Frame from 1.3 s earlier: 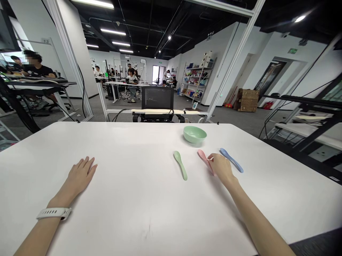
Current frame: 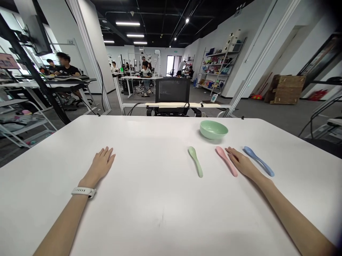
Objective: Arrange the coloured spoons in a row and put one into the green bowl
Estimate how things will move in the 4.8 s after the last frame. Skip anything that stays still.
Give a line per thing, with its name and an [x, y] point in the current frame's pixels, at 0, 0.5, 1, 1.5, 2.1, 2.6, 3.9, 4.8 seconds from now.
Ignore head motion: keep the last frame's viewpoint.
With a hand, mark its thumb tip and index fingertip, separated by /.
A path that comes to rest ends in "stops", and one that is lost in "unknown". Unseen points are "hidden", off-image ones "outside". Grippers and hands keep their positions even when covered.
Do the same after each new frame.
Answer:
blue plastic spoon: [259, 160] [259, 160] [258, 159] [246, 137] [217, 132] [220, 133] [219, 132] hidden
right hand: [229, 154]/[224, 150] [229, 154]/[224, 150] [258, 161]/[256, 160] [248, 140]/[246, 137] [222, 131]/[218, 132] [241, 146]/[236, 141] [219, 131]/[219, 135] unknown

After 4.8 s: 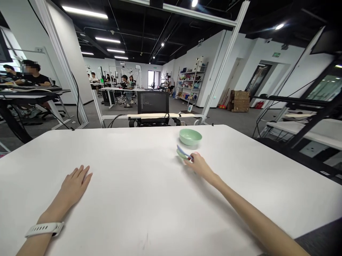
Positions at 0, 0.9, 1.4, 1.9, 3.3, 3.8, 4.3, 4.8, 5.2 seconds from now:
blue plastic spoon: hidden [223, 156] [224, 155] [186, 162] [179, 167] stops

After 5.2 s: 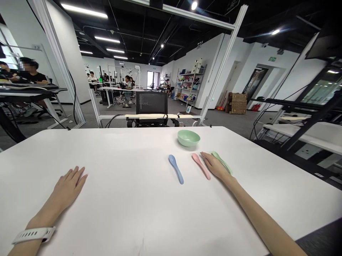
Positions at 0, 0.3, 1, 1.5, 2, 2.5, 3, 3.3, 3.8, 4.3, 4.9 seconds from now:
blue plastic spoon: [176, 168] [176, 168] [176, 168] [176, 168] [188, 144] [188, 139] [194, 141] [194, 141] [194, 141] [192, 140] [179, 149]
right hand: [205, 157]/[199, 155] [203, 159]/[197, 156] [203, 159]/[198, 156] [174, 165]/[174, 158] [185, 146]/[183, 141] [187, 138]/[187, 139] [205, 149]/[200, 144] [205, 164]/[200, 160] [198, 140]/[194, 139] [193, 139]/[192, 139] [178, 150]/[176, 147]

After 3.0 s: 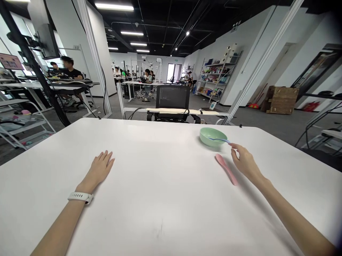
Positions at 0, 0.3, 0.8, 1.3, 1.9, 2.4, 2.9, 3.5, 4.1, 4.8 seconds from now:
green plastic spoon: [256, 167] [256, 167] [256, 167] [256, 167] [256, 167] [256, 167] [256, 167] [253, 168] [228, 166] [226, 167]
pink plastic spoon: [226, 169] [226, 169] [226, 169] [226, 169] [226, 169] [226, 169] [224, 164] [258, 165] [233, 163] [249, 161]
blue plastic spoon: [219, 140] [219, 140] [219, 140] [216, 139] [201, 147] [190, 165] stops
right hand: [232, 150]/[226, 145] [230, 166]/[223, 162] [224, 139]/[219, 138] [217, 138]/[215, 138] [200, 148]/[197, 145] [189, 165]/[187, 164] [216, 160]/[219, 161] [247, 163]/[250, 165] [225, 164]/[234, 169] [237, 159]/[244, 161]

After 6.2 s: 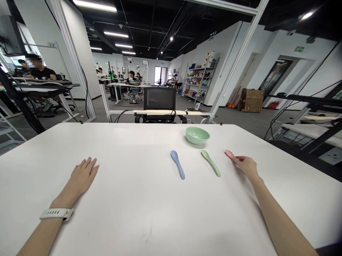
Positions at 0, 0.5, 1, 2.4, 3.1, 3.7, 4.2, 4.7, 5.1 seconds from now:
blue plastic spoon: [178, 164] [178, 164] [178, 164] [178, 164] [178, 164] [178, 164] [178, 164] [178, 162] [200, 134]
right hand: [228, 152]/[233, 160] [228, 152]/[233, 160] [229, 151]/[234, 157] [229, 151]/[233, 158] [213, 156]/[208, 153] [212, 156]/[208, 153] [212, 148]/[208, 144] [176, 161]/[173, 154] [200, 135]/[200, 129]

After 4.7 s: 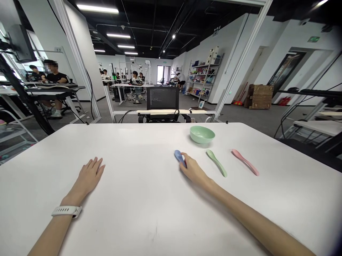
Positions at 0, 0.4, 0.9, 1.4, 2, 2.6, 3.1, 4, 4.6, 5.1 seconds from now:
green plastic spoon: [216, 162] [216, 162] [216, 162] [216, 162] [216, 162] [216, 162] [216, 162] [192, 163] stops
blue plastic spoon: [182, 161] [205, 133] [207, 136] [208, 138] [208, 138] [205, 136] [219, 148] [193, 161] stops
right hand: [180, 161]/[177, 154] [205, 134]/[205, 128] [207, 134]/[208, 129] [216, 156]/[212, 152] [218, 143]/[213, 137] [205, 135]/[204, 136] [212, 151]/[217, 151] [192, 164]/[193, 166] [190, 161]/[193, 164] [190, 161]/[195, 163]

